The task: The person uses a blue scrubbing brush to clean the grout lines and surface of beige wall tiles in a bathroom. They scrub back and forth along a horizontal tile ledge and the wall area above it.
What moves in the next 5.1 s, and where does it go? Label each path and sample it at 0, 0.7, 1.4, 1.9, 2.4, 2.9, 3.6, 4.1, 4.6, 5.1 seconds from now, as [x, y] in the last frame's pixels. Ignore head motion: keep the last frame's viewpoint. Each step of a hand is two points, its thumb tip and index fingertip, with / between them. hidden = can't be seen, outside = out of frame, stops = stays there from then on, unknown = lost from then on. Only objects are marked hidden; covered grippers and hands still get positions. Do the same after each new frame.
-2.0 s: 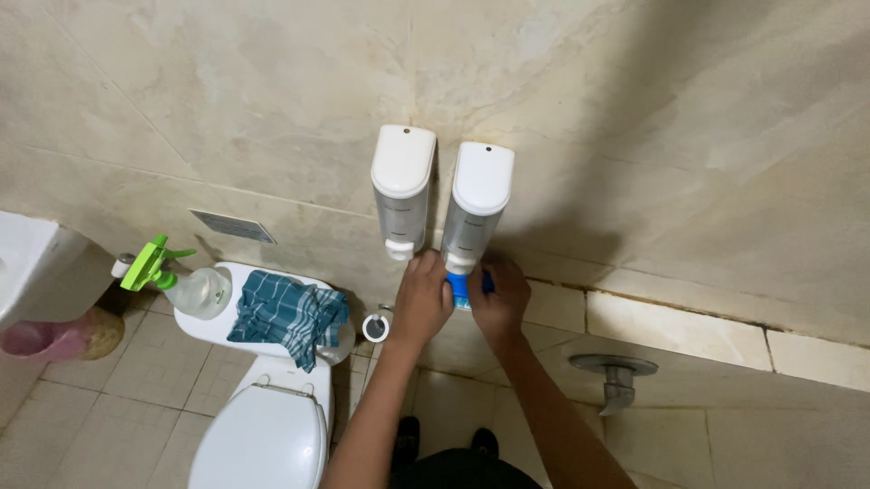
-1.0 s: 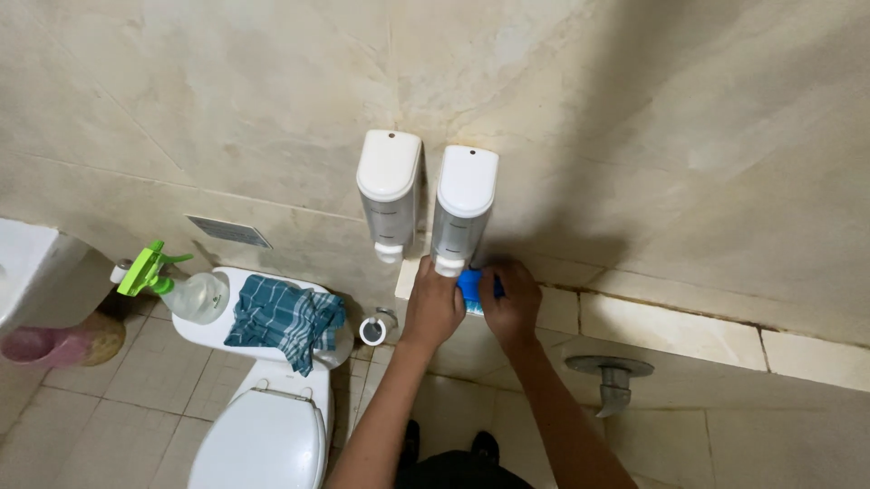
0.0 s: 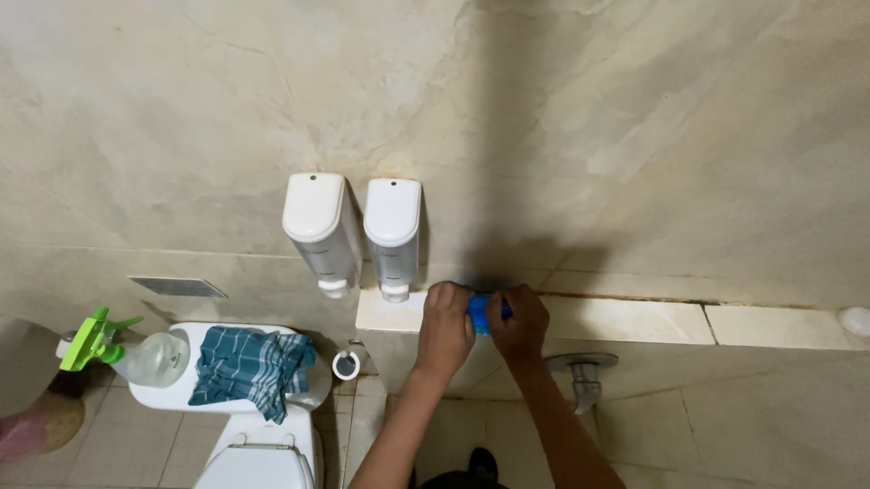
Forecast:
blue scrubbing brush: [478, 311] [508, 321] [531, 324] [526, 319] [524, 322] [525, 326] [523, 317] [525, 314] [532, 310] [544, 308]
left hand: [461, 314]/[470, 298] [492, 322]/[506, 305] [518, 324]/[529, 309] [516, 324]/[523, 306] [511, 324]/[520, 306] [512, 327]/[520, 309] [509, 320]/[516, 301] [512, 318]/[521, 299] [517, 312]/[525, 296] [526, 312]/[529, 292]
right hand: [496, 294]/[499, 297] [526, 305]/[530, 302] [552, 310]/[557, 301] [548, 304]/[550, 303] [543, 305]/[545, 305] [544, 308]/[544, 306] [539, 300]/[541, 300] [544, 298]/[546, 299] [550, 295]/[552, 296] [555, 311]/[557, 287]

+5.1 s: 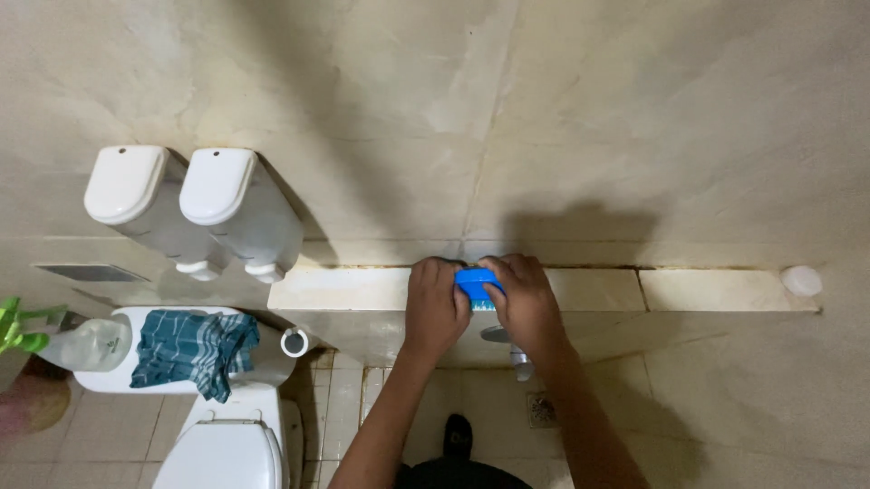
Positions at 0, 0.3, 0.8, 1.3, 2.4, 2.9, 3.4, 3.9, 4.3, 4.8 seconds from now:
blue scrubbing brush: [473, 285] [471, 282] [470, 285] [470, 285] [488, 291] [499, 289] [505, 288] [515, 288] stops
left hand: [457, 290]/[458, 269] [459, 289]/[461, 268] [454, 296]/[480, 264] [459, 290]/[476, 266] [484, 292]/[490, 271] [492, 289]/[499, 269] [498, 286]/[506, 267] [509, 287]/[517, 267] stops
right hand: [485, 288]/[485, 262] [478, 288]/[488, 254] [499, 286]/[495, 263] [509, 299]/[495, 262] [530, 302]/[513, 267] [537, 297]/[521, 267] [544, 296]/[527, 265] [554, 296]/[539, 267] stops

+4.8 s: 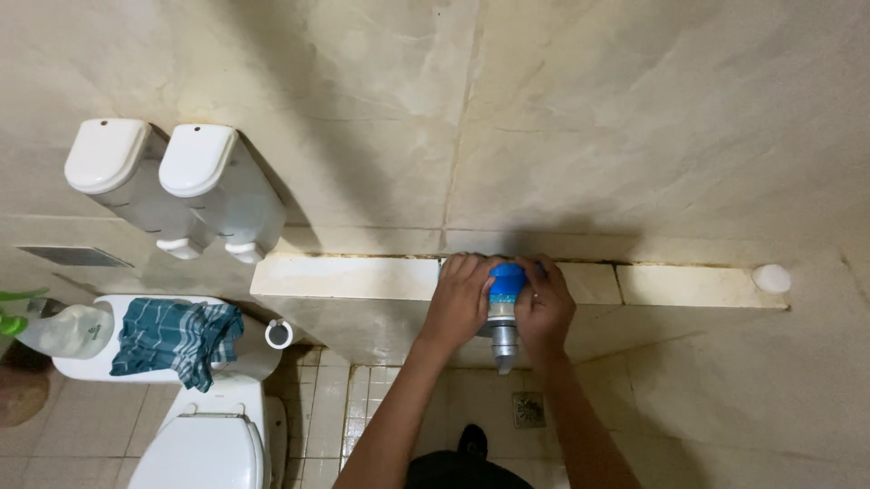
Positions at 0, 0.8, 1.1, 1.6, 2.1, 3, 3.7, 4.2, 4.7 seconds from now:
blue scrubbing brush: [499, 281] [498, 282] [505, 282] [509, 284] [521, 282] [538, 282] [557, 279] [578, 278] [589, 276]
left hand: [493, 280]/[501, 260] [493, 282]/[501, 263] [497, 280]/[506, 261] [506, 282]/[514, 264] [515, 282]/[523, 262] [534, 283]/[542, 264] [554, 280]/[563, 260] [577, 279]/[586, 261] [585, 277]/[594, 261]
right hand: [534, 286]/[523, 259] [535, 287]/[525, 261] [538, 287]/[530, 260] [546, 289]/[536, 262] [558, 285]/[548, 262] [574, 285]/[564, 263] [594, 281]/[585, 259] [615, 281]/[607, 260] [628, 280]/[619, 259]

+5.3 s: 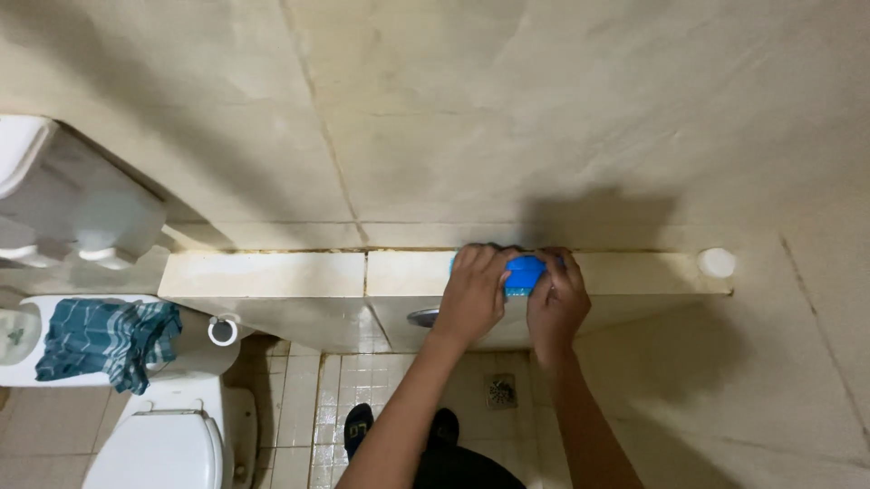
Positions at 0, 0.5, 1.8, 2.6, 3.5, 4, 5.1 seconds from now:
blue scrubbing brush: [511, 273] [511, 275] [502, 275] [523, 273] [530, 275] stops
left hand: [509, 273]/[517, 254] [509, 276]/[517, 255] [496, 276]/[505, 257] [515, 274]/[523, 254] [524, 274]/[531, 253] [526, 277]/[533, 255] [530, 276]/[537, 257]
right hand: [551, 269]/[541, 251] [553, 270]/[543, 252] [545, 271]/[536, 254] [555, 266]/[549, 250] [563, 266]/[557, 248] [564, 269]/[560, 251] [569, 268]/[564, 251]

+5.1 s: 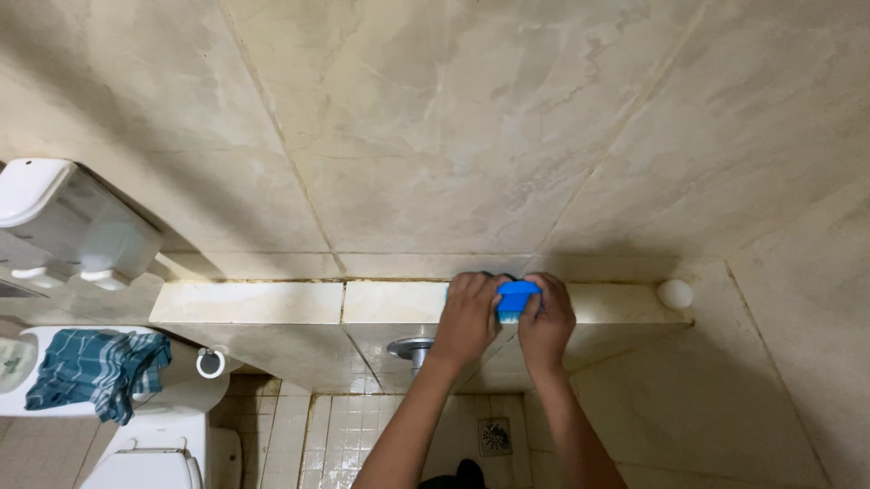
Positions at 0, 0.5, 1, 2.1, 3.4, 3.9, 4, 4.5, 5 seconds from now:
blue scrubbing brush: [506, 297] [503, 298] [500, 298] [504, 296] [508, 295] [514, 299] [516, 299] [524, 301] [537, 301]
left hand: [499, 298]/[506, 280] [496, 297]/[501, 278] [493, 296]/[499, 278] [495, 295]/[502, 278] [502, 293]/[509, 277] [507, 297]/[514, 279] [509, 297]/[516, 281] [518, 299]/[525, 282] [530, 302]/[537, 284]
right hand: [538, 292]/[533, 276] [533, 291]/[528, 275] [530, 291]/[526, 276] [534, 289]/[529, 275] [538, 288]/[534, 272] [545, 292]/[540, 277] [546, 294]/[541, 278] [556, 295]/[551, 281] [568, 298]/[563, 282]

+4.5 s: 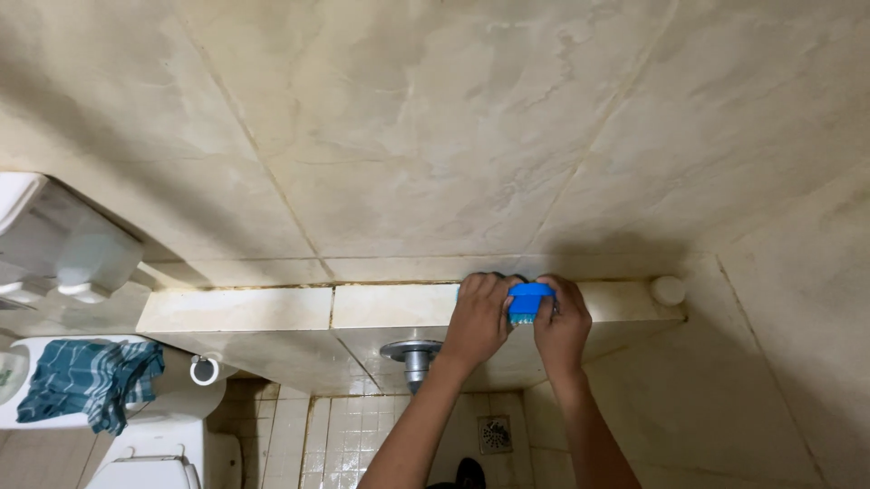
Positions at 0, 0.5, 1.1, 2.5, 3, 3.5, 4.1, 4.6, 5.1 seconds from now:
blue scrubbing brush: [519, 300] [532, 300] [544, 307] [556, 306] [556, 299] [549, 298] [548, 298] [536, 297] [525, 292]
left hand: [512, 299]/[519, 281] [524, 302]/[531, 283] [537, 309]/[544, 287] [548, 309]/[558, 287] [552, 301]/[559, 285] [544, 300]/[552, 282] [541, 298]/[548, 283] [530, 299]/[538, 280] [520, 293]/[526, 275]
right hand: [551, 293]/[546, 279] [564, 296]/[558, 280] [576, 302]/[571, 287] [591, 307]/[587, 287] [591, 299]/[590, 280] [582, 295]/[577, 278] [581, 295]/[576, 277] [568, 295]/[567, 275] [559, 290]/[554, 270]

